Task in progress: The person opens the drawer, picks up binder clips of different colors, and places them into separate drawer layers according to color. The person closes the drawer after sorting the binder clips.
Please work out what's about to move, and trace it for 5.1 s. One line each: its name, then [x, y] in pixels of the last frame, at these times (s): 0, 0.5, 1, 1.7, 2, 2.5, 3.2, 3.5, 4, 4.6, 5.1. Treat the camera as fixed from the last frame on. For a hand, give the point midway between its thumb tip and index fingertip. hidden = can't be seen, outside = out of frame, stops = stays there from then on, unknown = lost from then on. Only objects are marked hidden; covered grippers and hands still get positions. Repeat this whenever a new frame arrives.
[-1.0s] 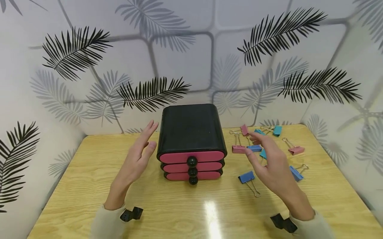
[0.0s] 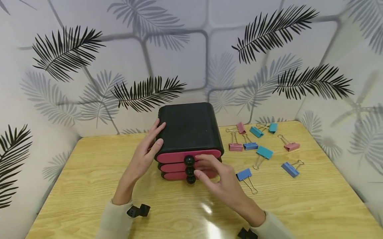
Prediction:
pink drawer with black knob: [189, 157] [189, 156] [188, 156] [192, 153] [192, 153] [192, 158] [194, 166] [194, 168] [195, 170] stops
right hand: [196, 161] [193, 161] [192, 159] [194, 156] [193, 156] [193, 163] [196, 180] [197, 187] [198, 194] [198, 196] [203, 194]

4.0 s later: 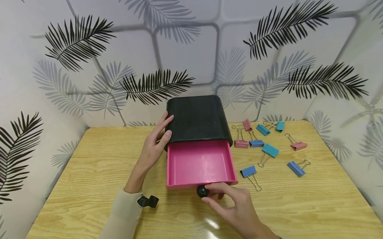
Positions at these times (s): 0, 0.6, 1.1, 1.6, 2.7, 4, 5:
right hand: [204, 189] [204, 191] [209, 189] [234, 160] [251, 128] [240, 136] [239, 143]

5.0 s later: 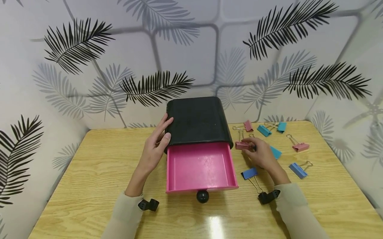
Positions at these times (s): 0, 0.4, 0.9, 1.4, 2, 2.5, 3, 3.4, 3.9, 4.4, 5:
pink binder clip: [242, 145] [242, 148] [242, 146] [243, 143] [249, 143] [252, 141] [253, 137] [251, 137] [246, 141] [235, 146] [224, 151]
right hand: [240, 144] [240, 147] [241, 143] [242, 140] [247, 140] [250, 138] [252, 137] [251, 137] [247, 140] [240, 146] [230, 153]

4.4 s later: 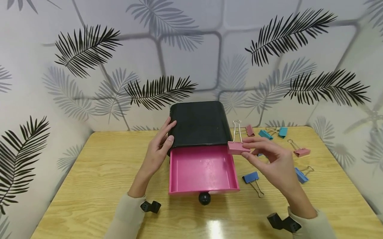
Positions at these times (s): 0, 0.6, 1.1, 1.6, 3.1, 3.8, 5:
pink binder clip: [238, 147] [228, 153] [216, 162] [205, 171] [185, 180] [182, 182] [185, 184]
right hand: [242, 149] [232, 155] [220, 164] [209, 171] [190, 176] [189, 179] [195, 168]

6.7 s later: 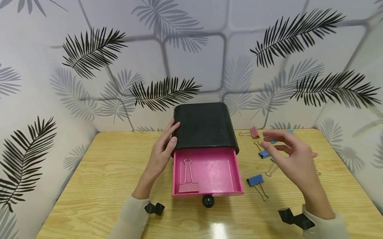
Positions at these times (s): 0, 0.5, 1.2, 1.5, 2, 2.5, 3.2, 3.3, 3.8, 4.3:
right hand: [259, 138] [272, 133] [293, 129] [302, 131] [304, 139] [304, 146] [300, 150] [299, 151] [302, 151] [304, 148]

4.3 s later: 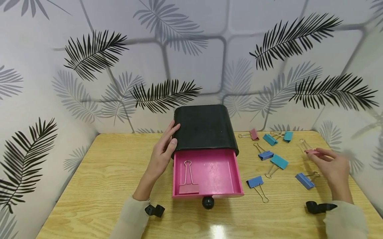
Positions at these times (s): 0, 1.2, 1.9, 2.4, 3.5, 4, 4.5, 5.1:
pink binder clip: [312, 151] [308, 145] [300, 142] [292, 139] [284, 137] [276, 138] [265, 141] [251, 146]
right hand: [304, 150] [299, 144] [294, 140] [289, 139] [283, 138] [275, 139] [265, 143] [253, 150]

